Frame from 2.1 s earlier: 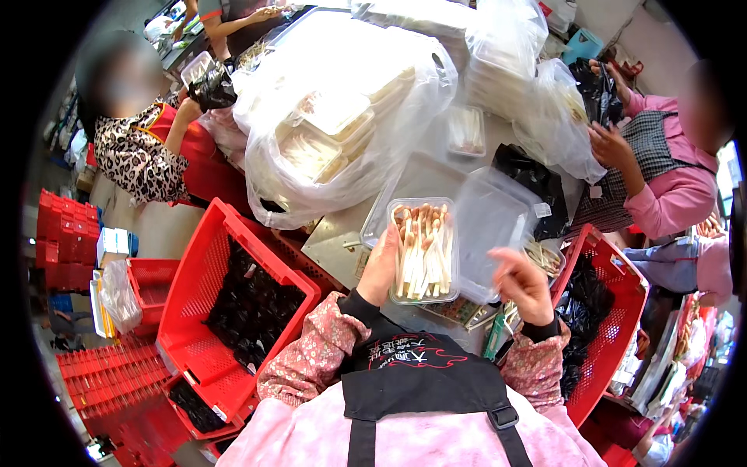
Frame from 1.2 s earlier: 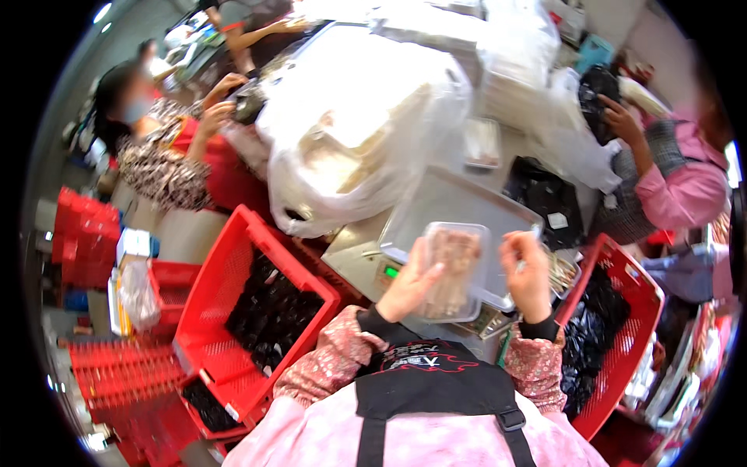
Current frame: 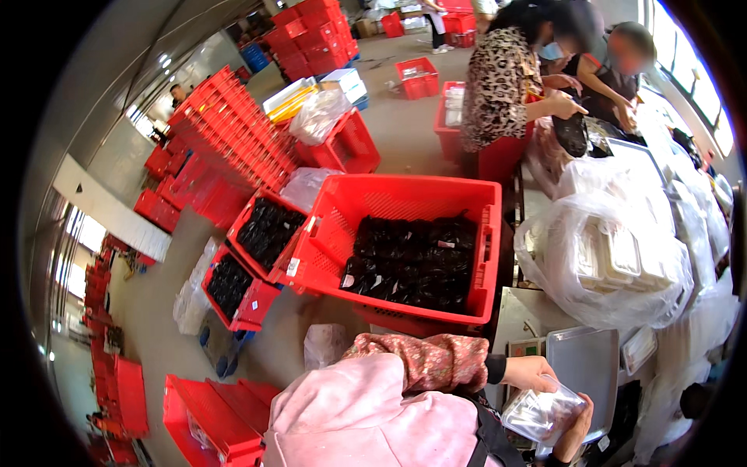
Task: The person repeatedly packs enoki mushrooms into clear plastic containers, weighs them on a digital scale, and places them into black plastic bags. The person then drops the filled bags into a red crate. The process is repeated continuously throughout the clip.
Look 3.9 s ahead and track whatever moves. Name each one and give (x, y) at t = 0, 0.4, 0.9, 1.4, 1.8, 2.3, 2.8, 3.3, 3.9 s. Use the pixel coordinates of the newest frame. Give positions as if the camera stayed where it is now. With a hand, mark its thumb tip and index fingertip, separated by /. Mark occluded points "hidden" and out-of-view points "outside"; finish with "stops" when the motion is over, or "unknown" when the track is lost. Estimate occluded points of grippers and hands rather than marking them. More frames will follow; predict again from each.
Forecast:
clear plastic container of mushrooms: (543, 413) (531, 406) (531, 408) (553, 384) (564, 400) (580, 416) (581, 381) (615, 403) (615, 403)
black plastic bag with white label: (618, 420) (618, 420) (618, 420) (618, 420) (618, 420) (618, 420) (611, 422) (625, 431) (610, 384)
left hand: (552, 390)/(555, 389) (549, 360)/(550, 370) (547, 371)/(546, 375) (536, 366)/(545, 350) (553, 373)/(559, 358) (561, 399)/(577, 378) (568, 360)/(581, 341) (589, 410)/(597, 403) (625, 357)/(627, 360)
right hand: (590, 405)/(582, 397) (573, 404)/(567, 401) (573, 404)/(563, 410) (576, 386)/(564, 385) (572, 400)/(549, 407) (575, 417)/(557, 414) (589, 438)/(591, 443) (601, 414)/(608, 414) (630, 419)/(633, 418)

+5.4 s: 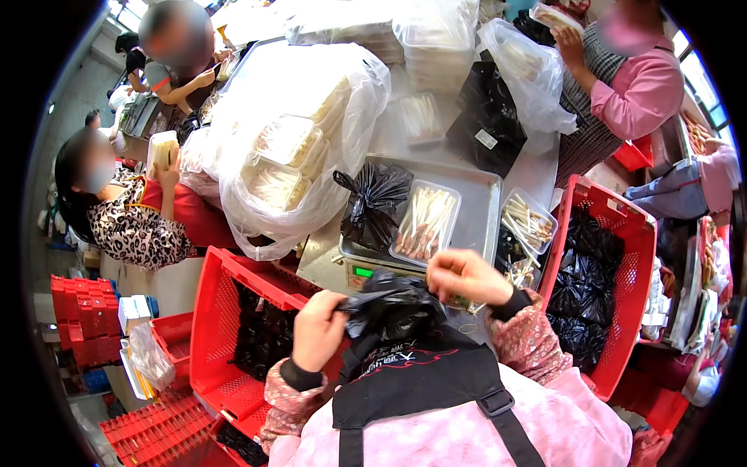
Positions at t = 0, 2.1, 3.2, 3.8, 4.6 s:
clear plastic container of mushrooms: (426, 222) (462, 245) hidden hidden hidden
black plastic bag with white label: (393, 308) (440, 248) (462, 231) (446, 240) (444, 230)
left hand: (342, 311)/(344, 299) (370, 216)/(376, 200) (504, 285)/(516, 245) (436, 274)/(428, 270) (466, 239)/(470, 246)
right hand: (431, 274)/(438, 285) (516, 212)/(511, 218) (498, 271)/(483, 280) (507, 231)/(497, 214) (499, 216)/(502, 189)

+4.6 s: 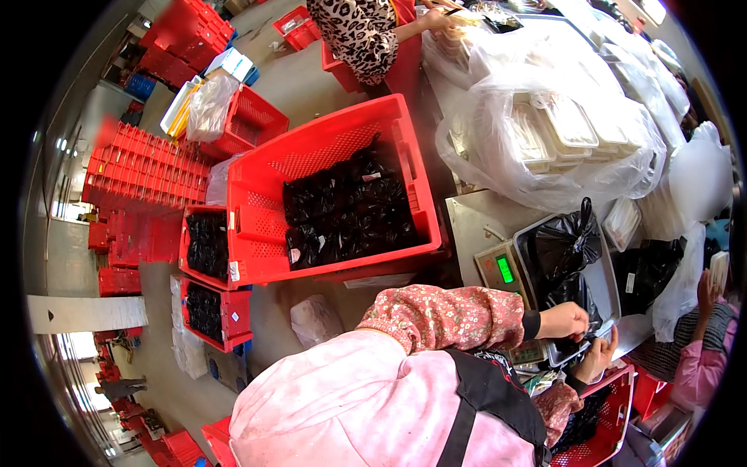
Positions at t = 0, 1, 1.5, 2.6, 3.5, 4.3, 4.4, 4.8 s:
black plastic bag with white label: (572, 306) (410, 259) (343, 235) hidden hidden hidden hidden hidden
knotted filled black plastic bag: (565, 244) (565, 244) (566, 249) (550, 452) (571, 427) hidden hidden hidden
clear plastic container of mushrooms: (568, 120) (568, 120) (568, 120) (568, 120) (568, 120) (574, 137) (582, 157) (552, 238)
left hand: (581, 330)/(577, 336) (382, 248)/(383, 234) (332, 241)/(326, 234) (369, 180)/(364, 176) (352, 191)/(346, 176) (439, 233)/(443, 213) (454, 227)/(460, 212) (495, 185)/(554, 201)
right hand: (598, 337)/(616, 325) (577, 280)/(578, 258) (586, 267)/(598, 244) outside (556, 429)/(563, 435) (583, 161)/(573, 167) (589, 191)/(579, 198) (547, 306)/(524, 317)

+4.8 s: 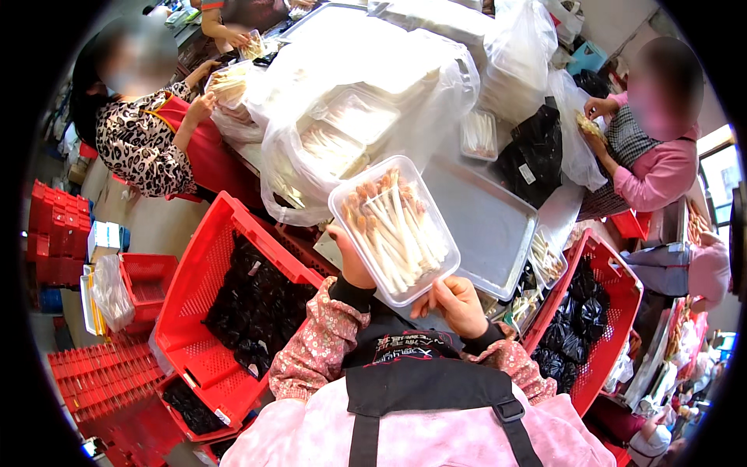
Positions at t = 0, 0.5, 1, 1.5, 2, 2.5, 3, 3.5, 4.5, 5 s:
clear plastic container of mushrooms: (393, 230) (428, 252) (419, 266) (425, 270) (420, 267) (434, 261) (435, 263) (475, 301) (454, 330) (449, 337)
left hand: (317, 227)/(380, 191) (381, 227)/(417, 228) (372, 246)/(414, 240) (376, 246)/(419, 241) (370, 242)/(413, 235) (381, 246)/(419, 243) (444, 293)/(403, 219) (469, 335)/(462, 257) (452, 291)/(465, 274) (447, 294)/(458, 282)
right hand: (441, 281)/(431, 302) (474, 239)/(446, 243) (466, 251)/(442, 253) (470, 258)/(448, 257) (468, 266)/(448, 255) (486, 246)/(457, 252) (472, 248)/(447, 244) (474, 243)/(445, 245) (444, 271)/(458, 266) (433, 283)/(465, 278)

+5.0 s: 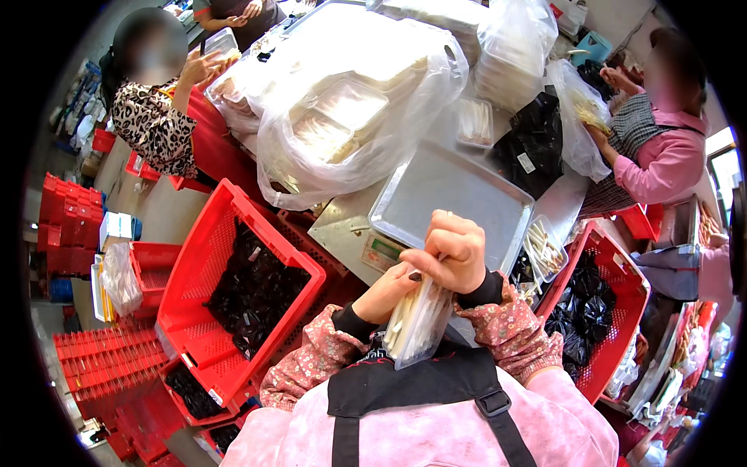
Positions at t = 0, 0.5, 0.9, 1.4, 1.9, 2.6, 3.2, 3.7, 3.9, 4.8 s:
clear plastic container of mushrooms: (419, 316) (417, 312) (411, 305) (419, 311) (426, 308) (427, 312) (435, 303) (435, 260) (435, 249) (426, 248)
left hand: (426, 275)/(440, 265) (401, 269)/(438, 260) (363, 269)/(424, 250) (378, 308)/(428, 249) (373, 331)/(428, 244) (420, 273)/(418, 265) (445, 253)/(453, 238) (447, 197)/(452, 193) (443, 185)/(450, 184) (426, 180)/(430, 178)
right hand: (402, 259)/(437, 256) (406, 300)/(433, 277) (484, 304)/(473, 289) (490, 343)/(477, 303) (481, 356)/(472, 307) (421, 249)/(426, 256) (466, 234)/(464, 245) (462, 182)/(463, 200) (460, 179)/(459, 194) (465, 189)/(463, 203)

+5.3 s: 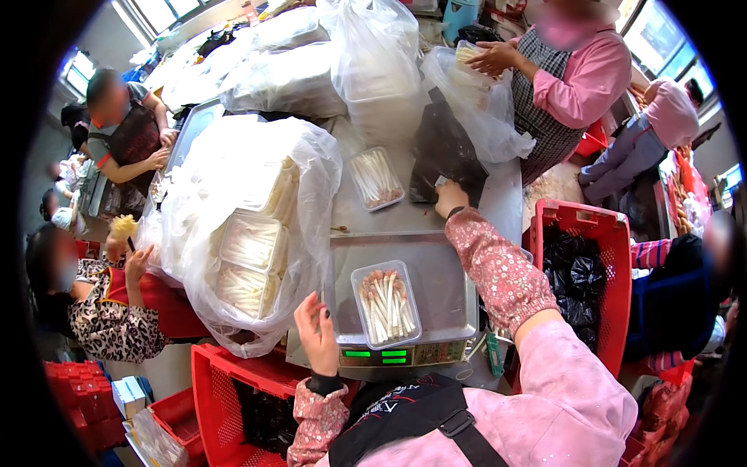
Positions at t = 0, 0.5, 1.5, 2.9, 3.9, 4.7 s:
black plastic bag with white label: (447, 158) (376, 272) (360, 315) (300, 426) (361, 322) (366, 325)
clear plastic container of mushrooms: (386, 304) (386, 304) hidden (401, 288) (374, 321) hidden
left hand: (321, 314)/(312, 298) (373, 280)/(370, 266) (312, 376)/(278, 371) (261, 401)/(258, 390) (344, 352)/(323, 349) (398, 331)/(395, 318)
right hand: (432, 195)/(437, 187) (396, 306)/(389, 273) (390, 295)/(382, 287) (429, 289)/(429, 296) (424, 291)/(436, 281) (428, 308)/(407, 293)

